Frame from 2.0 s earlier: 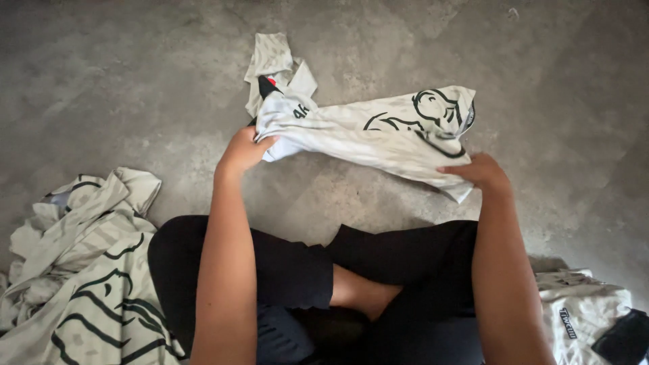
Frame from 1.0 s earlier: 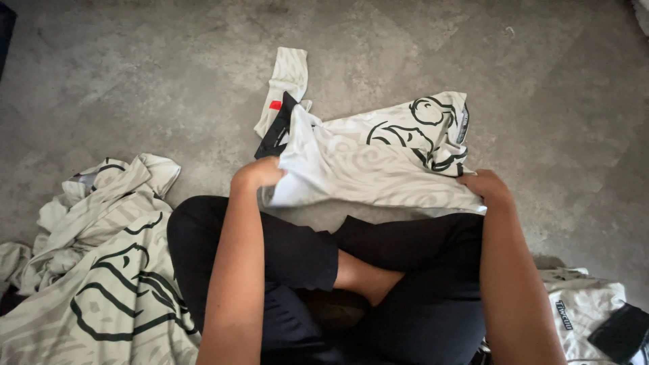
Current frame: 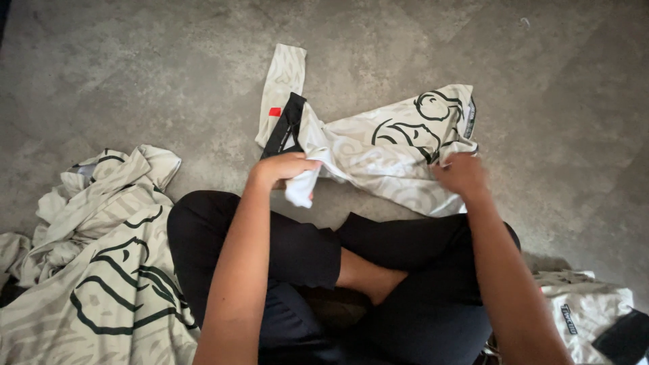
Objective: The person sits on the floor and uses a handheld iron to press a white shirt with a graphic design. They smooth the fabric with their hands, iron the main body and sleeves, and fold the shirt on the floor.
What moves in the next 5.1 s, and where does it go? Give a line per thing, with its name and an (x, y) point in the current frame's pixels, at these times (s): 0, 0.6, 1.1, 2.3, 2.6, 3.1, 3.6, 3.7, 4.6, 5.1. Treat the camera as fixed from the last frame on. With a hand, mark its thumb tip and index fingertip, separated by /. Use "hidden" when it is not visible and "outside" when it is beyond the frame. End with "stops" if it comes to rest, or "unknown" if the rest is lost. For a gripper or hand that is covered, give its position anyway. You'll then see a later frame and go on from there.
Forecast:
white long-sleeved shirt with black collar and graphic: (375, 154) (374, 150) (382, 150) (387, 141) (375, 132) (374, 149) (374, 140) (372, 141) (360, 122) (354, 112)
left hand: (324, 169)/(319, 173) (304, 135)/(293, 148) (308, 122)/(290, 120) (282, 96)/(285, 91) (242, 85)/(245, 97) (257, 126)/(249, 119) (317, 82)/(324, 75) (311, 81)/(326, 72) (331, 88)/(318, 66) (331, 94)/(321, 72)
right hand: (434, 169)/(446, 165) (349, 179)/(348, 184) (360, 186)/(359, 204) (482, 93)/(494, 90) (510, 108)/(517, 100) (496, 123)/(501, 113) (496, 108)/(498, 100) (495, 106)/(497, 97) (455, 110)/(466, 110) (456, 109)/(466, 114)

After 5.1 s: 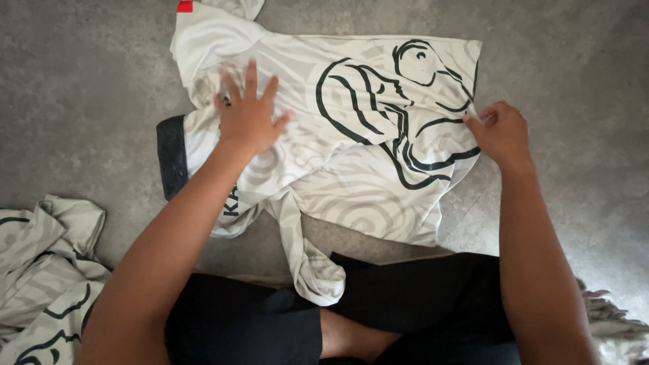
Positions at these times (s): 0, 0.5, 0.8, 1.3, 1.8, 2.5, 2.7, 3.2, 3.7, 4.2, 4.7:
white long-sleeved shirt with black collar and graphic: (324, 132) (322, 130) (324, 122) (327, 109) (325, 88) (325, 109) (324, 123) (329, 128) (329, 129) (324, 138) (324, 142)
left hand: (289, 112)/(272, 76) (286, 105)/(264, 76) (275, 78)/(252, 47) (293, 90)/(275, 52) (285, 85)/(272, 48) (293, 278)/(306, 240) (289, 259)/(287, 251) (268, 238)/(261, 220) (268, 239)/(248, 230) (261, 236)/(240, 217) (259, 238)/(238, 218)
right hand: (465, 118)/(478, 122) (414, 118)/(440, 102) (437, 74)/(442, 55) (399, 95)/(418, 60) (395, 91)/(396, 55) (453, 173)/(465, 166) (448, 193)/(458, 198) (447, 209)/(460, 209) (451, 211)/(471, 211) (453, 196)/(471, 206) (461, 212)/(475, 220)

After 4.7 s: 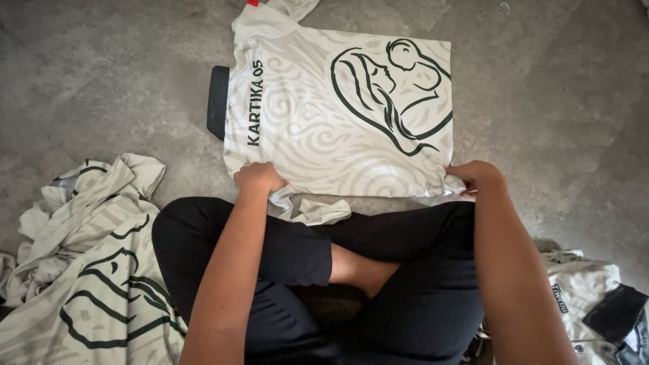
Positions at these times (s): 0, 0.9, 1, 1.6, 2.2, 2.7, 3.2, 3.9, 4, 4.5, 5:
white long-sleeved shirt with black collar and graphic: (338, 112) (341, 113) (341, 113) (346, 109) (348, 113) (352, 110) (353, 108) (348, 110) (347, 111) (350, 113) (351, 116)
left hand: (286, 182)/(269, 172) (287, 172)/(268, 162) (289, 165)/(272, 155) (297, 131)/(280, 112) (299, 135)/(277, 117) (303, 133)/(282, 113) (303, 136)/(281, 112) (300, 162)/(276, 123) (296, 172)/(275, 126) (315, 188)/(309, 168) (324, 220)/(323, 205)
right hand: (444, 170)/(457, 183) (465, 157)/(468, 165) (461, 148)/(467, 152) (430, 87)/(439, 72) (430, 58)/(439, 44) (423, 76)/(435, 62) (411, 98)/(421, 78) (411, 139)/(439, 123) (419, 149)/(450, 134) (433, 163)/(464, 154) (367, 212)/(361, 193)

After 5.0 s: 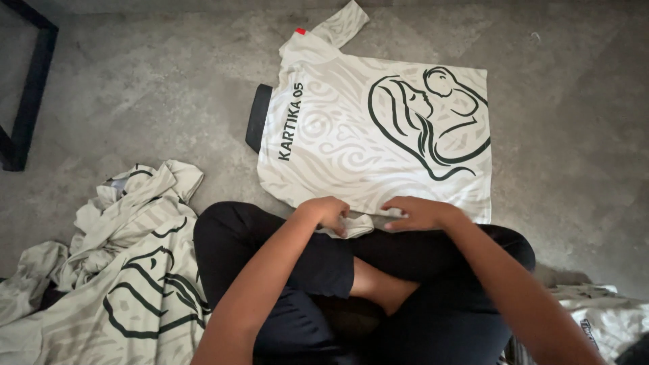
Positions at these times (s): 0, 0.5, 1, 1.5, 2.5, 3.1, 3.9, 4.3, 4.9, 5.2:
white long-sleeved shirt with black collar and graphic: (377, 135) (375, 134) (376, 134) (376, 132) (375, 127) (377, 130) (377, 130) (379, 133) (377, 124) (378, 121)
left hand: (345, 233)/(344, 218) (351, 212)/(342, 192) (327, 195)/(324, 189) (314, 194)/(321, 181) (310, 157)/(319, 156) (302, 187)/(304, 188) (303, 174)/(300, 143) (307, 193)/(286, 179) (290, 146)/(290, 140) (291, 141)/(293, 136)
right hand: (387, 227)/(382, 209) (390, 192)/(388, 177) (425, 156)/(424, 173) (399, 183)/(399, 189) (399, 205)/(401, 205) (414, 148)/(404, 138) (465, 227)/(468, 221) (468, 227)/(465, 221) (484, 181)/(485, 175) (486, 171)/(494, 168)

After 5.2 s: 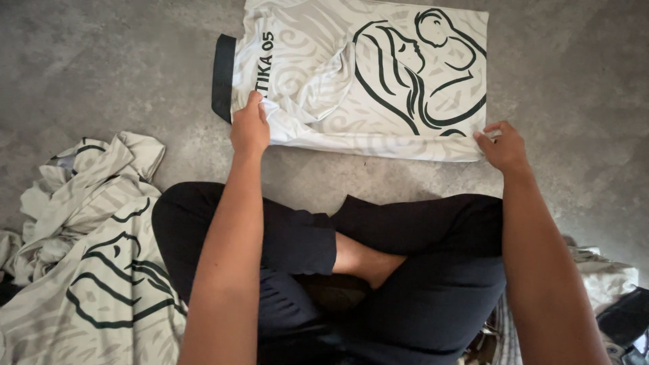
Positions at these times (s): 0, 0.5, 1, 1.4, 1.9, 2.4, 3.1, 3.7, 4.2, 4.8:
left hand: (260, 106)/(262, 101) (282, 131)/(255, 117) (243, 105)/(247, 101) (260, 114)/(246, 119) (238, 121)/(241, 123) (231, 117)/(229, 119) (261, 106)/(263, 101) (250, 92)/(253, 95) (247, 92)/(250, 96) (247, 89)/(241, 87)
right hand: (478, 133)/(486, 130) (467, 144)/(477, 148) (481, 129)/(491, 122) (476, 134)/(487, 127) (480, 139)/(490, 135) (482, 138)/(477, 134) (382, 88)/(381, 82) (360, 46)/(359, 43) (372, 39)/(374, 37) (414, 58)/(422, 44)

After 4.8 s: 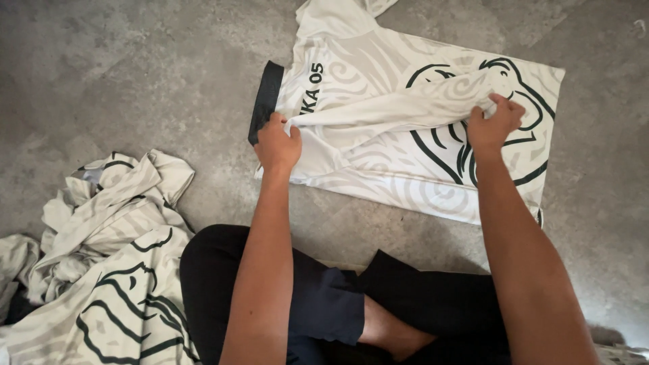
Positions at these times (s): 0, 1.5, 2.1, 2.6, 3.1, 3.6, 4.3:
white long-sleeved shirt with black collar and graphic: (409, 127) (408, 126) (410, 124) (413, 130) (413, 136) (413, 140) (412, 133)
left hand: (292, 128)/(285, 125) (345, 164)/(348, 161) (345, 158)/(344, 152) (339, 168)/(333, 167) (286, 177)/(271, 152) (266, 180)/(254, 179) (265, 169)/(260, 164)
right hand: (475, 112)/(488, 99) (525, 202)/(534, 196) (533, 197)/(551, 180) (512, 198)/(516, 194) (522, 218)/(539, 211) (525, 229)/(534, 230) (534, 228)/(545, 219)

